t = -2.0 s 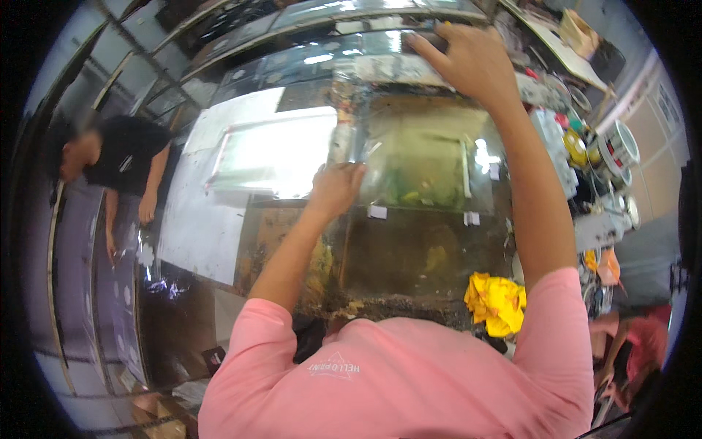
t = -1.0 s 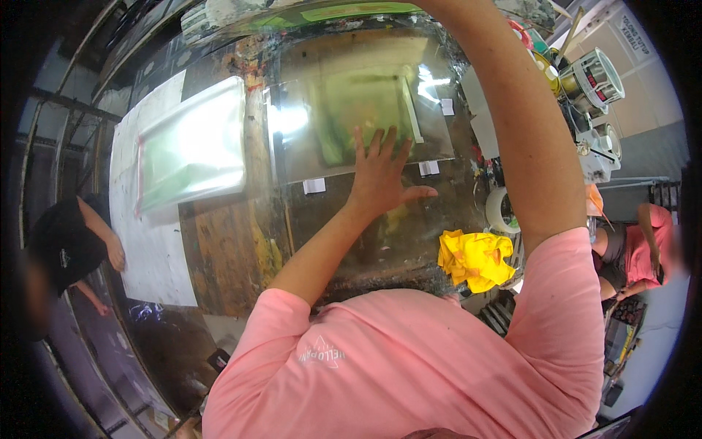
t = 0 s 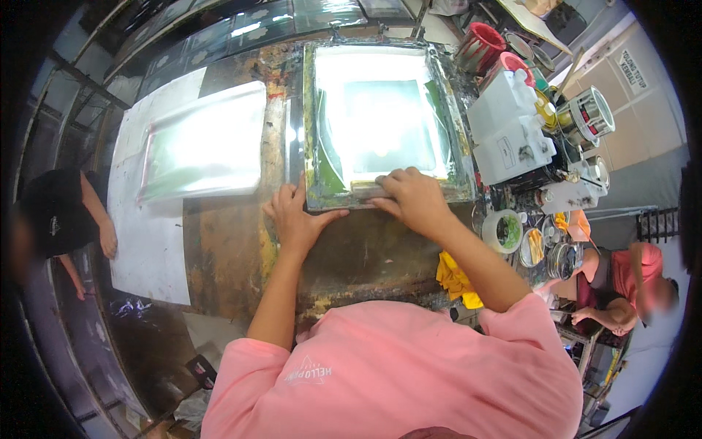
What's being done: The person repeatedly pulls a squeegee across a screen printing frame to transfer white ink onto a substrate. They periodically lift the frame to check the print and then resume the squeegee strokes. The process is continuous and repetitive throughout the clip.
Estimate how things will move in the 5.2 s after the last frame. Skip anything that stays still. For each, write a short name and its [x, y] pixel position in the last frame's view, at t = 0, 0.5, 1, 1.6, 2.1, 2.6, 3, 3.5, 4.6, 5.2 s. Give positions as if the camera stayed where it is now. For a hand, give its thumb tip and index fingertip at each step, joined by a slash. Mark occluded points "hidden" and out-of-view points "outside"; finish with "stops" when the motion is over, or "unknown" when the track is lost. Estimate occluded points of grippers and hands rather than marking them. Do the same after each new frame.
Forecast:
screen printing frame: [384, 125] [383, 125] [385, 124] [395, 76] [383, 39] [404, 48] [390, 81] [383, 124] [383, 120] [388, 69]
wooden squeegee: [393, 189] [375, 73] [395, 154] [405, 41] [405, 45] [405, 48] [404, 50] [394, 189] [394, 163] [399, 36]
clear plastic sheet: [376, 141] [376, 141] [376, 141] [376, 141] [375, 121] [204, 147] [181, 169] [181, 169] [181, 169] hidden
left hand: [342, 216]/[306, 179] [344, 219]/[300, 175] [341, 209]/[297, 170] [342, 189]/[298, 153] [314, 138]/[289, 117] [151, 189]/[138, 180] [269, 143]/[219, 105] [343, 215]/[305, 179] [343, 209]/[300, 170] [340, 193]/[289, 161]
right hand: [373, 201]/[384, 185] [353, 78]/[365, 71] [371, 161]/[384, 148] [376, 42]/[406, 35] outside [370, 1]/[409, 6] [372, 58]/[400, 31] [383, 202]/[385, 182] [378, 175]/[388, 158] [379, 41]/[407, 27]

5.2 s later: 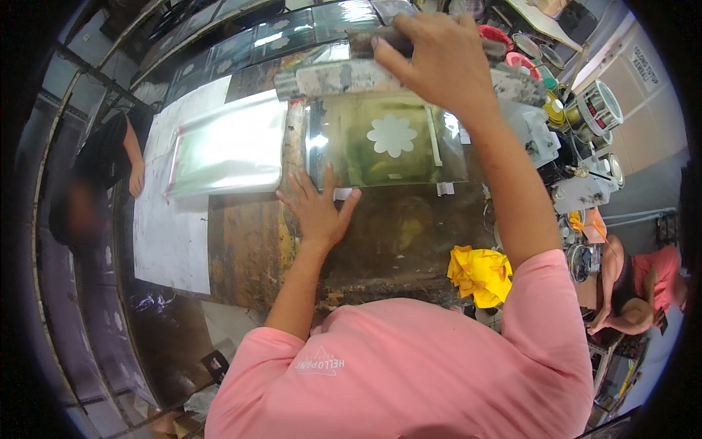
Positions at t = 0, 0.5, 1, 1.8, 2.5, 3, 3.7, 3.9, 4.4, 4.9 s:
screen printing frame: [389, 72] [380, 33] [367, 38] [376, 46] [388, 41] [385, 50] [380, 50] [373, 52] [380, 45] [389, 124]
wooden squeegee: [397, 42] [396, 23] [394, 4] [399, 12] hidden hidden hidden hidden hidden [411, 152]
clear plastic sheet: [388, 138] [362, 113] [196, 160] [132, 230] [132, 230] [132, 230] hidden hidden hidden hidden
clear plastic sheet: hidden hidden hidden [226, 145] [355, 140] [382, 138] [386, 143] [381, 144] [382, 144] hidden
left hand: [357, 191]/[308, 161] [349, 125]/[329, 109] [170, 191]/[154, 181] [263, 168]/[255, 157] [399, 184]/[373, 147] [452, 210]/[428, 156] [451, 208]/[431, 156] [438, 202]/[419, 154] [442, 216]/[430, 169] [365, 192]/[327, 159]
right hand: [379, 47]/[404, 33] [378, 2]/[413, 9] [379, 8]/[417, 15] [379, 16]/[415, 22] [371, 4]/[404, 4] outside outside [373, 0]/[405, 4] [375, 5]/[406, 5] [398, 163]/[406, 151]

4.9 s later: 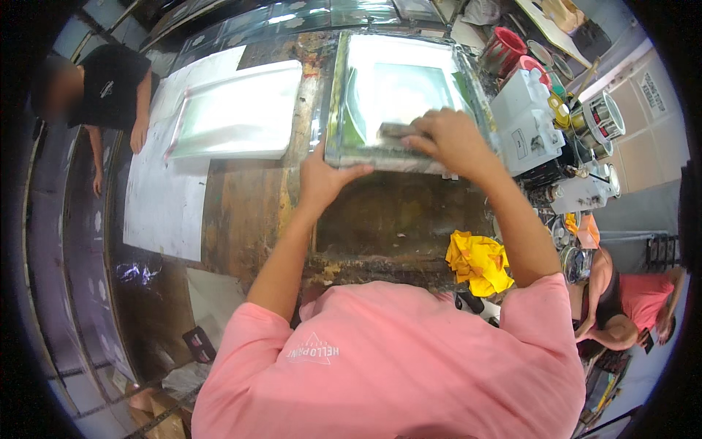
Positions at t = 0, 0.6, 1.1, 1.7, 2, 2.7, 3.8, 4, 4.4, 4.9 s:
screen printing frame: [404, 104] [403, 111] [404, 107] [417, 77] [416, 32] [408, 15] [407, 26] [417, 25] [418, 29] [414, 19]
wooden squeegee: [422, 133] [409, 96] [412, 86] [441, 77] [430, 4] outside [429, 1] outside [424, 1] hidden
clear plastic sheet: hidden hidden hidden [409, 114] [409, 114] [331, 93] [147, 117] [147, 117] hidden hidden
clear plastic sheet: hidden hidden hidden hidden hidden hidden [236, 110] [238, 109] [370, 112] [398, 119]
left hand: [373, 167]/[337, 132] [366, 195]/[329, 152] [368, 188]/[328, 144] [362, 120]/[306, 92] [359, 181]/[319, 145] [251, 121]/[236, 107] [259, 135]/[256, 129] [260, 117]/[259, 116] [415, 179]/[394, 133] [451, 200]/[434, 144]
right hand: [409, 141]/[417, 132] [388, 104]/[395, 95] [391, 92]/[400, 84] [406, 80]/[423, 65] [405, 3]/[428, 0] outside [408, 0]/outside outside/[432, 1] outside outside

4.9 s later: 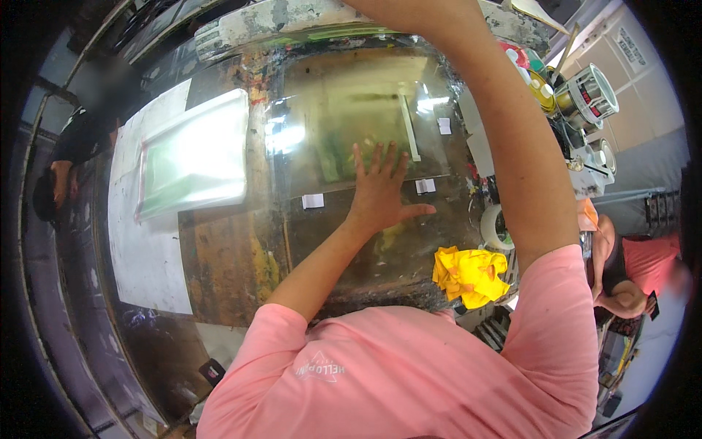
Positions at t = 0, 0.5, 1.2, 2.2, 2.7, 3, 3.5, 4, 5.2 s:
screen printing frame: [346, 22] [342, 23] [365, 117] [360, 118] [365, 116] [359, 81] [341, 9] [340, 16] [372, 21]
wooden squeegee: hidden hidden [385, 163] [371, 88] [389, 159] [378, 59] outside outside outside
clear plastic sheet: [356, 137] [357, 137] hidden hidden hidden [358, 138] [354, 127] [186, 162] [81, 222]
left hand: [431, 212]/[404, 152] [431, 214]/[407, 156] [334, 208]/[299, 179] [337, 217]/[287, 176] [328, 191]/[284, 158] [331, 175]/[269, 136] [323, 147]/[288, 123] [173, 198]/[153, 181] [226, 182]/[212, 165]
right hand: outside outside [365, 179]/[381, 165] [346, 100]/[356, 88] [363, 171]/[377, 149] [336, 69]/[367, 49] outside outside outside

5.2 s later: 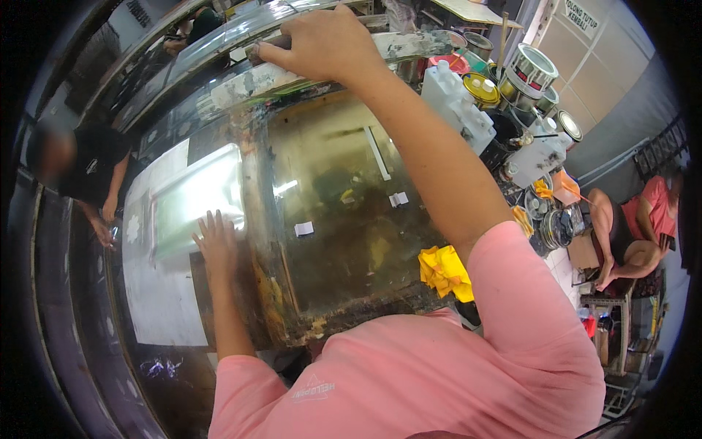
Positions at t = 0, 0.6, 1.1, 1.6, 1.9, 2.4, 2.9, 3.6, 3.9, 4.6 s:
screen printing frame: [318, 71] [306, 58] [294, 79] [297, 77] [292, 81] [291, 85] [294, 93] [338, 153] [337, 154] [331, 152]
wooden squeegee: [294, 46] hidden hidden hidden hidden hidden hidden [361, 202] [335, 126] [360, 190]
clear plastic sheet: [197, 200] [197, 201] [322, 171] [322, 163] [321, 166] [323, 168] [128, 241] stops
left hand: [229, 224]/[216, 211] [227, 198]/[228, 201] [405, 222]/[371, 172] [415, 228]/[385, 179] [416, 225]/[380, 175] [415, 223]/[380, 174] [338, 170]/[298, 155] [329, 244]/[288, 215] [328, 246]/[284, 213] [325, 235]/[279, 208]
right hand: [263, 58]/[297, 43] [258, 23]/[301, 20] [259, 34]/[304, 34] [259, 21]/[299, 14] [260, 25]/[302, 19] [261, 30]/[308, 27] [263, 51]/[306, 36] [349, 224]/[353, 205] [319, 140]/[323, 128] [345, 201]/[354, 185]

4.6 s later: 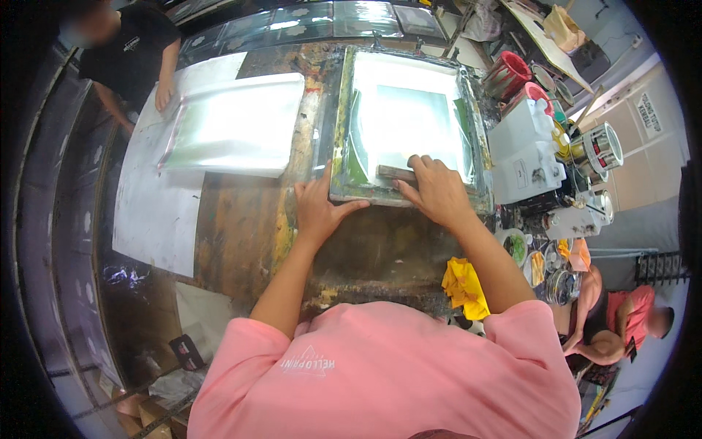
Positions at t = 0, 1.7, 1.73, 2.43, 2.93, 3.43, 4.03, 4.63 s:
screen printing frame: [406, 127] [416, 44] [416, 45] [423, 39] [433, 54] [407, 55] [427, 63] [410, 132]
wooden squeegee: [419, 177] [452, 26] [451, 26] hidden hidden hidden hidden [413, 191]
clear plastic sheet: hidden hidden hidden [248, 121] [391, 145] [398, 148] [409, 151] hidden
left hand: [365, 205]/[328, 159] [178, 148]/[156, 141] [195, 149]/[174, 137] [291, 133]/[290, 127] [429, 219]/[412, 161] [445, 222]/[427, 164] [405, 151]/[362, 108] [361, 214]/[331, 172]
right hand: [401, 181]/[414, 169] [429, 21]/[455, 19] [429, 19]/[455, 20] [422, 5]/[456, 26] [418, 1]/[453, 25] outside/[454, 9] [420, 21]/[454, 35] [395, 199]/[402, 183]

